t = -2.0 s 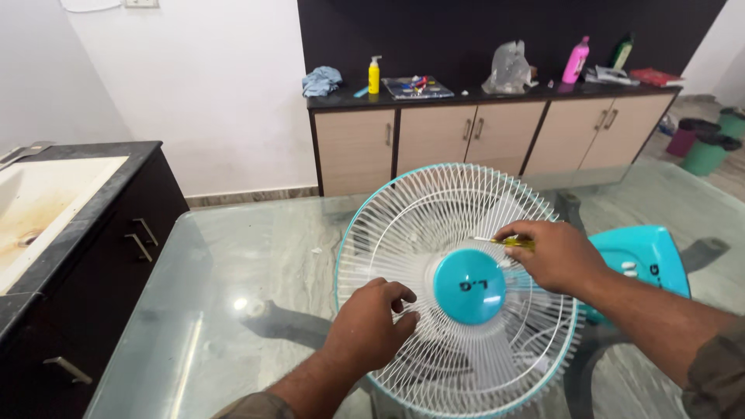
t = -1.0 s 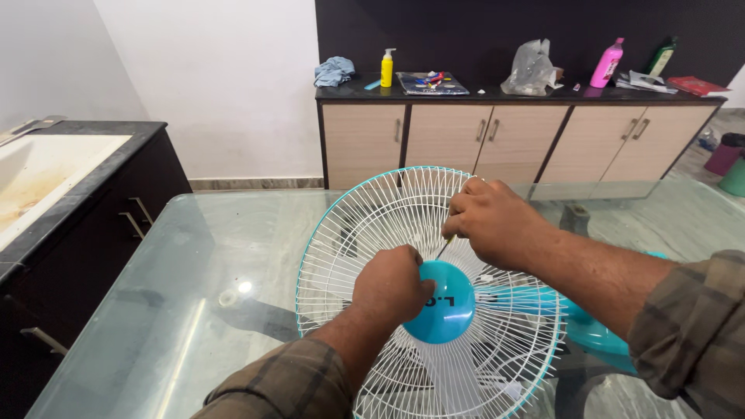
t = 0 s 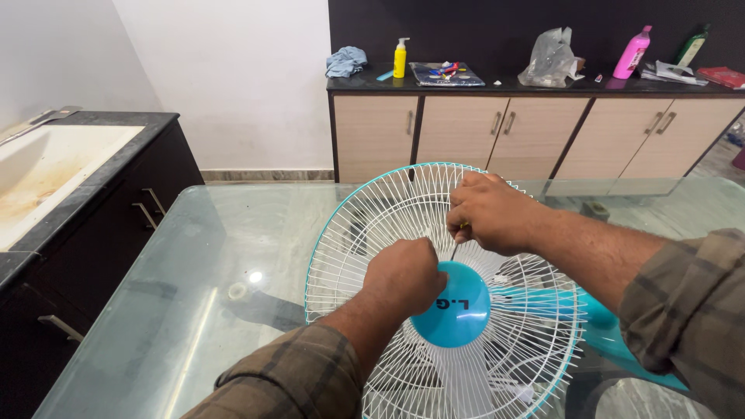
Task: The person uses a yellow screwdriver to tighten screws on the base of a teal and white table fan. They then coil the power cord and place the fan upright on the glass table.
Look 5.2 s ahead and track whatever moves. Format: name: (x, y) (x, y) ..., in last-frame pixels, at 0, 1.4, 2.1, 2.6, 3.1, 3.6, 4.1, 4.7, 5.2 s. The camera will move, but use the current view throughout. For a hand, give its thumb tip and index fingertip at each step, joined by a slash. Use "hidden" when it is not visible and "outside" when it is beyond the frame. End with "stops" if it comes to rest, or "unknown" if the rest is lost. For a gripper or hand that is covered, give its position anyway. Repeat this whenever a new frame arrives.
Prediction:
yellow screwdriver: (459, 240) (478, 236) (495, 239) (489, 247) (485, 256) (482, 264) (488, 262) (568, 249) (580, 260)
left hand: (440, 281)/(423, 271) (460, 296)/(451, 266) (464, 298)/(452, 264) (467, 302)/(456, 266) (470, 301)/(455, 271) (469, 298)/(463, 270) (474, 300)/(464, 270) (458, 267)/(452, 235) (372, 276)/(317, 219)
right hand: (456, 240)/(459, 235) (470, 251)/(470, 242) (485, 252)/(486, 244) (479, 262)/(483, 251) (479, 271)/(482, 258) (480, 271)/(485, 258) (483, 266)/(493, 259) (533, 250)/(568, 264) (530, 286)/(573, 269)

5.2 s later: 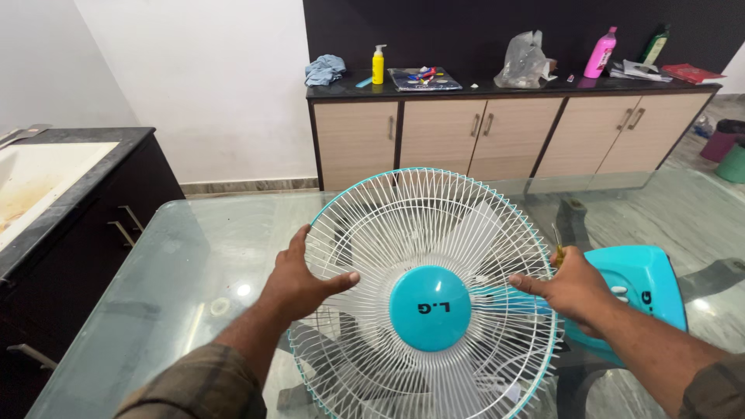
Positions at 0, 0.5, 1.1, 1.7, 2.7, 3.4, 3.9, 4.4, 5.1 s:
teal and white table fan: (445, 306) (458, 310) (479, 315) (467, 301) (452, 296) (437, 295) (444, 294) stops
yellow screwdriver: (559, 253) (572, 273) (583, 374) (592, 316) (541, 244) (518, 272) (419, 346) (369, 300) (374, 298)
left hand: (357, 280)/(301, 227) (351, 317)/(309, 292) (376, 377)/(378, 370) (356, 316)/(355, 353) (333, 299)/(297, 296) (394, 328)/(368, 254) (386, 366)/(393, 353) (325, 304)/(336, 291) (331, 303)/(341, 286)
right hand: (513, 280)/(553, 261) (532, 280)/(567, 284) (544, 370)/(553, 375) (550, 343)/(582, 321) (504, 255)/(528, 267) (534, 240)/(516, 255) (441, 319)/(420, 331) (471, 312)/(463, 288) (470, 305)/(460, 292)

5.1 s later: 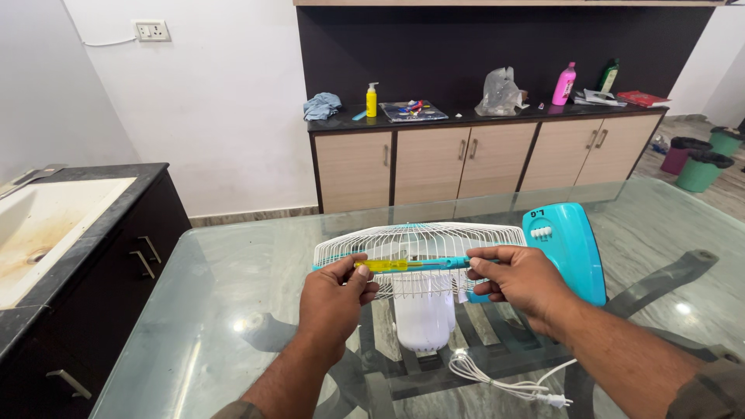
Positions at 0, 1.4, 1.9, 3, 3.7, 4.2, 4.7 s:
teal and white table fan: (454, 263) (454, 263) (454, 263) (458, 271) (469, 306) (461, 316) (444, 331)
yellow screwdriver: (398, 265) (402, 265) (405, 264) (491, 277) hidden hidden hidden
left hand: (365, 268)/(371, 257) (371, 257)/(359, 248) (374, 260)/(363, 244) (390, 263)/(355, 272) (407, 365)/(343, 395) outside outside
right hand: (476, 264)/(466, 258) (471, 261)/(462, 258) (472, 261)/(464, 258) (481, 294)/(479, 279) outside outside outside

